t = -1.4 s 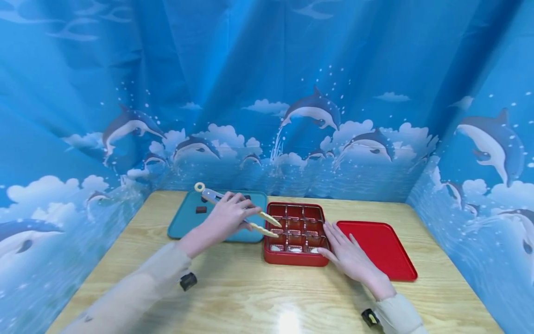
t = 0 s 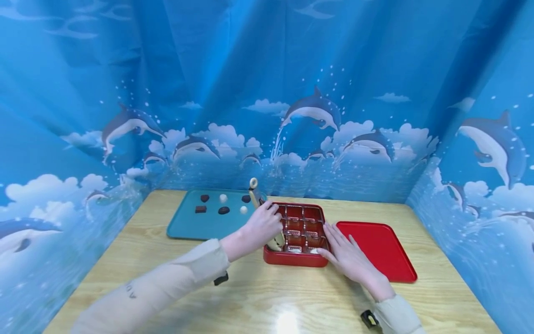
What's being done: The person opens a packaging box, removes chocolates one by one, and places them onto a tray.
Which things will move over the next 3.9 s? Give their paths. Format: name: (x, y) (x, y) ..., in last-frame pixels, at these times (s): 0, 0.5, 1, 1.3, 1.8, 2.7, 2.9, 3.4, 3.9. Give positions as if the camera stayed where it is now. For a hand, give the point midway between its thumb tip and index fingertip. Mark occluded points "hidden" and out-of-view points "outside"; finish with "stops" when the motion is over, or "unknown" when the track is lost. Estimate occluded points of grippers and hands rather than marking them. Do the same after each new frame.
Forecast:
cream-tipped kitchen tongs: (265, 217) (268, 218) (254, 216) (262, 215) (273, 217) (256, 215) (245, 218) (225, 217) (181, 214)
white heart-shaped chocolate: hidden hidden hidden hidden hidden (280, 245) (278, 243) (271, 226) (233, 212)
left hand: (271, 227) (274, 229) (266, 225) (270, 226) (276, 231) (267, 228) (264, 231) (248, 222) (208, 214)

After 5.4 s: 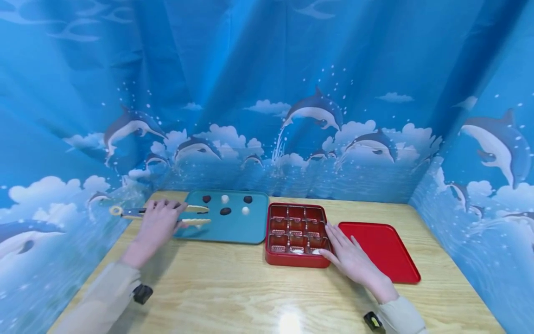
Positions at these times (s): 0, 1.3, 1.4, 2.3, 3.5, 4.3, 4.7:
cream-tipped kitchen tongs: (161, 214) (250, 214) (256, 214) (288, 218) (282, 219) (287, 222) (288, 222)
left hand: (187, 215) (272, 223) (277, 225) (295, 229) (291, 231) (297, 231) (298, 231)

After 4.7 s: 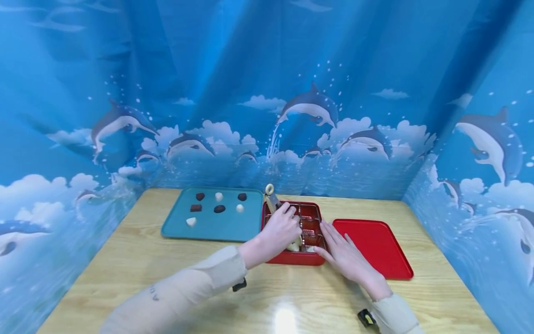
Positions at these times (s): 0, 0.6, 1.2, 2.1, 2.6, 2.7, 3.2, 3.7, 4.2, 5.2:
cream-tipped kitchen tongs: (283, 220) (278, 213) (290, 216) (267, 217) (253, 219) (249, 218) (204, 209) (172, 213) (178, 216) (218, 206)
white oval chocolate: hidden (294, 246) (295, 246) (297, 244) (294, 237) (291, 234) (251, 214) (215, 220) (216, 225) hidden
left hand: (293, 229) (286, 222) (297, 229) (283, 230) (273, 227) (269, 225) (229, 211) (197, 217) (199, 222) (244, 207)

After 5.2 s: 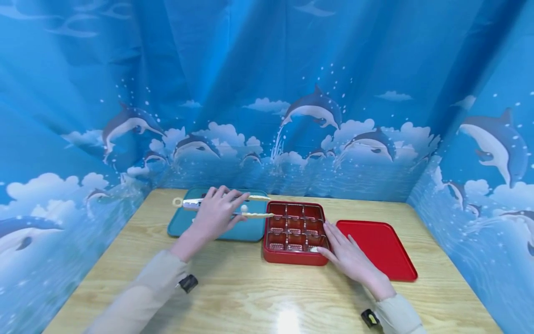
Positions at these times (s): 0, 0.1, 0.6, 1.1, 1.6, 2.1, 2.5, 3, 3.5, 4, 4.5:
cream-tipped kitchen tongs: (223, 205) (233, 205) (273, 210) (292, 217) (305, 218) (306, 220) (299, 215) (311, 218) (305, 220) (290, 221) (305, 220)
left hand: (248, 207) (256, 207) (293, 219) (304, 230) (318, 229) (319, 229) (310, 225) (325, 229) (318, 231) (305, 232) (319, 229)

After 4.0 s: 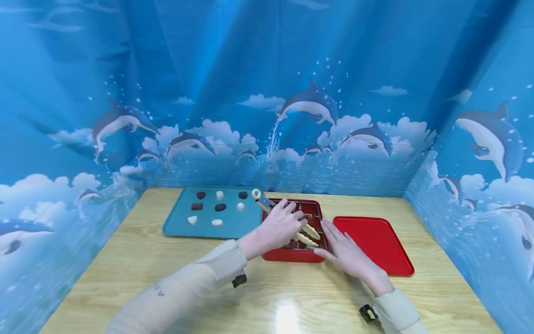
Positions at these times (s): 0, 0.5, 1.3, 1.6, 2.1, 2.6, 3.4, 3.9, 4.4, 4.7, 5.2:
cream-tipped kitchen tongs: (287, 219) (302, 218) (306, 214) (298, 214) (317, 212) (303, 215) (270, 213) (229, 206) (204, 212) (203, 214) (200, 219)
white oval chocolate: hidden hidden hidden hidden hidden hidden (310, 231) (274, 211) (244, 215) (240, 221) (240, 223)
left hand: (301, 229) (316, 227) (318, 225) (312, 224) (324, 229) (314, 226) (290, 222) (252, 209) (226, 214) (224, 218) (221, 221)

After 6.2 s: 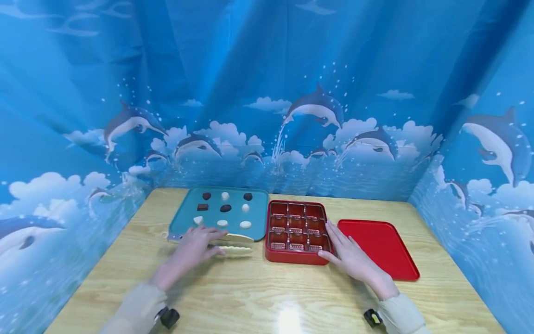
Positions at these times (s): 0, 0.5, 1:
cream-tipped kitchen tongs: (207, 242) (209, 248) (209, 255)
left hand: (226, 243) (227, 249) (223, 255)

